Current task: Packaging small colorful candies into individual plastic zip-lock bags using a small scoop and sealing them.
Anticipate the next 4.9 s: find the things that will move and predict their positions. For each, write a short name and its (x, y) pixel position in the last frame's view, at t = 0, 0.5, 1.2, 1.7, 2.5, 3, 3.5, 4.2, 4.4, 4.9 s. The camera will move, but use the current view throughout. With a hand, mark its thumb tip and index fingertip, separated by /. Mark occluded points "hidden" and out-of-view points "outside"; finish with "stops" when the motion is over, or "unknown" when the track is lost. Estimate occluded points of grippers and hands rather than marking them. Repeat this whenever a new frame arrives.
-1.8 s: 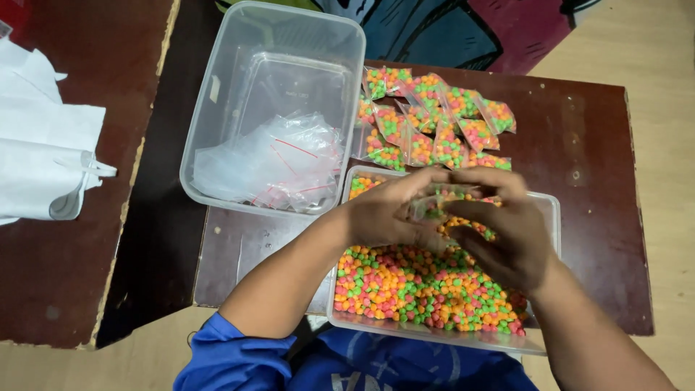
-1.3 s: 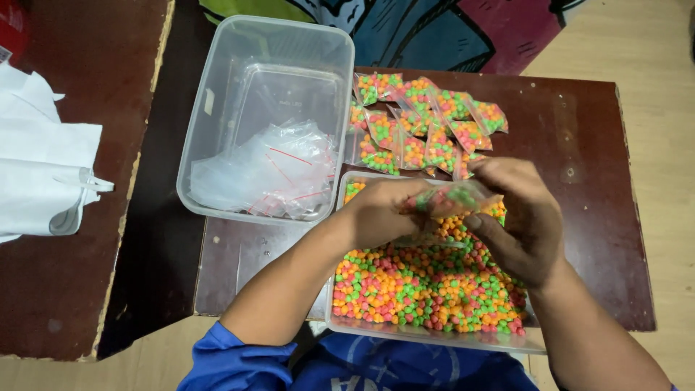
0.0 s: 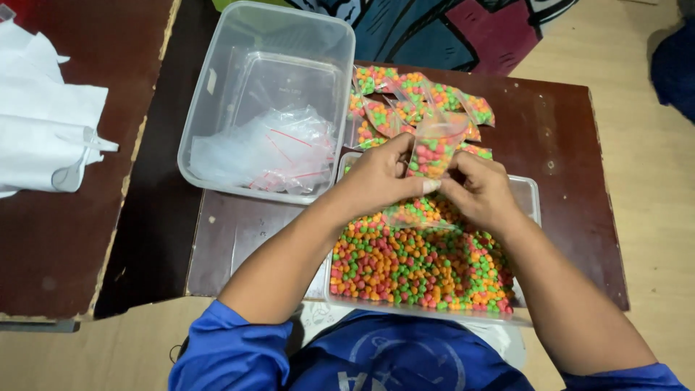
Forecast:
small zip-lock bag of candies: (435, 148) (437, 160) (433, 177) (422, 186) (437, 181) (425, 206) (422, 184) (418, 181) (421, 181) (408, 149)
left hand: (438, 189)/(437, 156) (422, 185)/(424, 158) (419, 188)/(428, 164) (414, 146)/(410, 131) (439, 198)/(434, 166) (442, 240)/(446, 194) (430, 219)/(422, 182) (412, 204)/(424, 184) (442, 202)/(441, 176) (423, 163)/(426, 148)
right hand: (437, 179)/(449, 178) (462, 171)/(482, 129) (448, 180)/(451, 175) (447, 191)/(448, 191) (452, 180)/(456, 180) (441, 207)/(434, 199) (431, 202)/(430, 199) (440, 192)/(435, 177) (446, 191)/(439, 181) (433, 234)/(432, 227)

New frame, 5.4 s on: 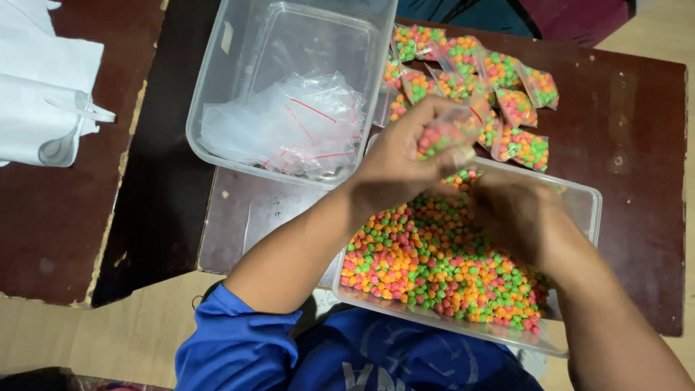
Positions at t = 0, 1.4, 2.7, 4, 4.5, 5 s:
small zip-lock bag of candies: (448, 133) (452, 138) (469, 172) (448, 140) (447, 142) (461, 174)
clear plastic spoon: (447, 190) (453, 225) (525, 176) (449, 235) (466, 223) (522, 188)
left hand: (471, 160)/(467, 124) (471, 155)/(470, 130) (480, 187)/(470, 153) (470, 166)/(467, 112) (476, 164)/(465, 126) (427, 175)/(450, 157)
right hand: (482, 201)/(493, 216) (474, 217)/(466, 223) (586, 182)/(559, 178) (459, 226)/(456, 230) (492, 208)/(490, 208) (575, 176)/(558, 174)

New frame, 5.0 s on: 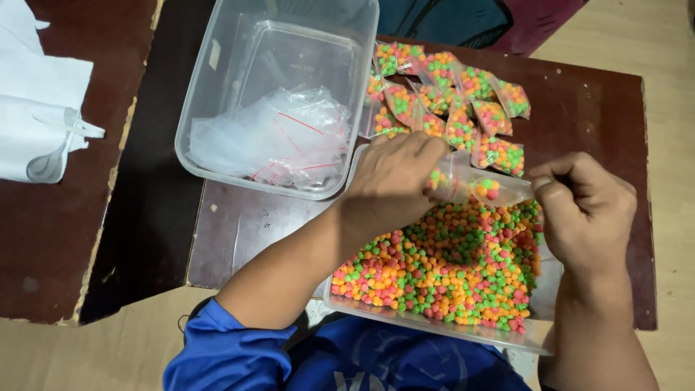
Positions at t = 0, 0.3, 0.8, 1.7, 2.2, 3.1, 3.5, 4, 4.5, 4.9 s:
small zip-lock bag of candies: (445, 180) (446, 189) (442, 173) (430, 154) (441, 167) (447, 182) (434, 161) (415, 132) (419, 135) (424, 142)
clear plastic spoon: (502, 191) (486, 184) (526, 159) (434, 242) (486, 210) (493, 179) (487, 178) (434, 216) (434, 241) (437, 251)
left hand: (412, 182)/(433, 164) (475, 209)/(442, 177) (460, 191)/(451, 166) (450, 175)/(449, 154) (450, 189)/(442, 157) (458, 206)/(440, 174) (457, 185)/(443, 157) (429, 137)/(439, 114) (442, 152)/(441, 126) (450, 158)/(441, 140)
right hand: (549, 179)/(534, 178) (529, 174)/(520, 179) (569, 157)/(565, 170) (449, 230)/(450, 235) (520, 189)/(520, 200) (529, 165)/(536, 180) (512, 173)/(516, 180) (466, 210)/(462, 227) (450, 231)/(460, 243) (448, 239)/(456, 251)

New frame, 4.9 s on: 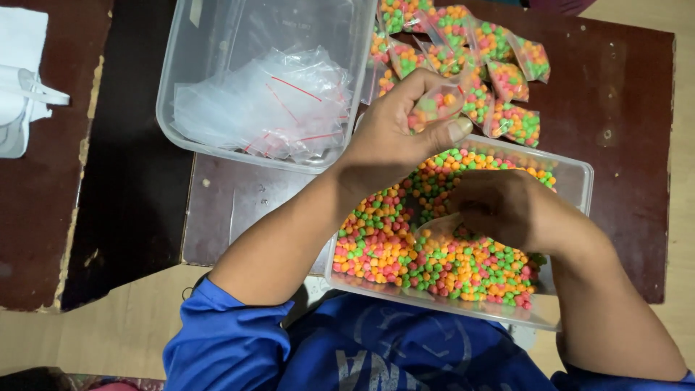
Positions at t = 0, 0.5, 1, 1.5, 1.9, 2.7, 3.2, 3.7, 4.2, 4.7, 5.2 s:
small zip-lock bag of candies: (435, 108) (442, 123) (456, 147) (461, 148) (439, 128) (430, 100) (425, 100) (428, 103) (430, 105) (432, 105) (441, 124)
clear plastic spoon: (443, 227) (474, 204) (521, 154) (519, 147) (450, 194) (428, 215) (543, 168) (479, 187) (446, 193) (438, 208) (463, 197)
left hand: (466, 126)/(454, 105) (476, 144)/(455, 110) (472, 164)/(452, 129) (482, 183)/(449, 141) (456, 156)/(480, 111) (457, 118)/(459, 86) (453, 120)/(455, 84) (455, 122)/(458, 89) (459, 122)/(460, 87) (461, 123)/(463, 89) (477, 147)/(464, 115)
right hand: (455, 215)/(464, 228) (496, 185)/(503, 192) (569, 148)/(561, 151) (553, 143)/(563, 142) (476, 183)/(478, 191) (447, 217)/(444, 212) (587, 174)/(579, 179) (510, 191)/(513, 179) (471, 180)/(468, 191) (452, 196)/(472, 207) (485, 178)/(491, 184)

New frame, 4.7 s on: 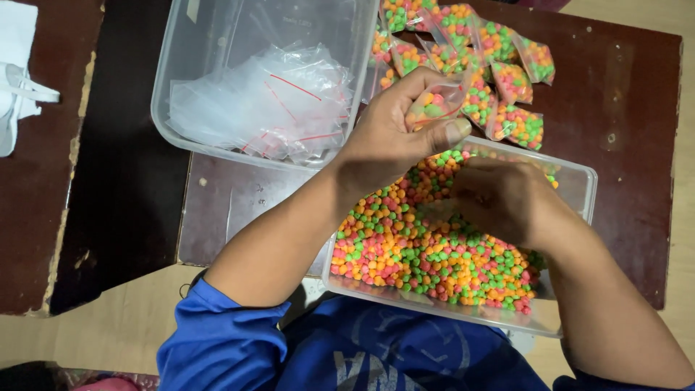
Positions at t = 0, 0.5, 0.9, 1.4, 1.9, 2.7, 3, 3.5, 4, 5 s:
small zip-lock bag of candies: (434, 106) (443, 126) (453, 138) (463, 153) (453, 132) (477, 167) (451, 194) (458, 181) (458, 179) (465, 172)
clear plastic spoon: (439, 211) (464, 200) (507, 167) (502, 153) (451, 205) (435, 210) stops
left hand: (464, 126)/(467, 90) (480, 151)/(467, 117) (480, 152)/(442, 126) (476, 171)/(453, 138) (471, 160)/(486, 129) (483, 209)/(485, 162) (471, 164)/(463, 162) (482, 167)/(462, 160) (461, 152)/(449, 162) (471, 202)/(467, 174)
right hand: (453, 199)/(473, 210) (487, 181)/(493, 187) (560, 159)/(549, 168) (536, 144)/(539, 159) (471, 201)/(468, 191) (516, 152)/(521, 158) (479, 166)/(487, 172) (489, 168)/(498, 172) (490, 160)/(496, 165) (501, 153)/(506, 159)

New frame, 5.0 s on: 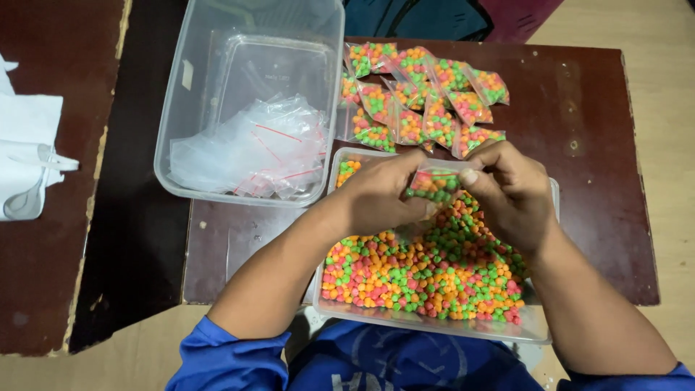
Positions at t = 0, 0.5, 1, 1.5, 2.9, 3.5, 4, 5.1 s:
small zip-lock bag of candies: (432, 191) (434, 185) (431, 198) (422, 197) (561, 93) (511, 95) (501, 130) (498, 150)
left hand: (438, 217)/(433, 193) (440, 197)/(430, 145) (432, 188)/(425, 174) (430, 186)/(418, 173) (397, 139)/(397, 123) (396, 139)/(396, 126) (402, 144)/(401, 132) (400, 151)/(404, 141)
right hand: (462, 172)/(468, 176) (468, 166)/(472, 172) (447, 186)/(448, 173) (446, 175)/(452, 189) (608, 92)/(606, 87) (522, 107)/(533, 101) (501, 143)/(516, 140) (508, 124)/(511, 119)

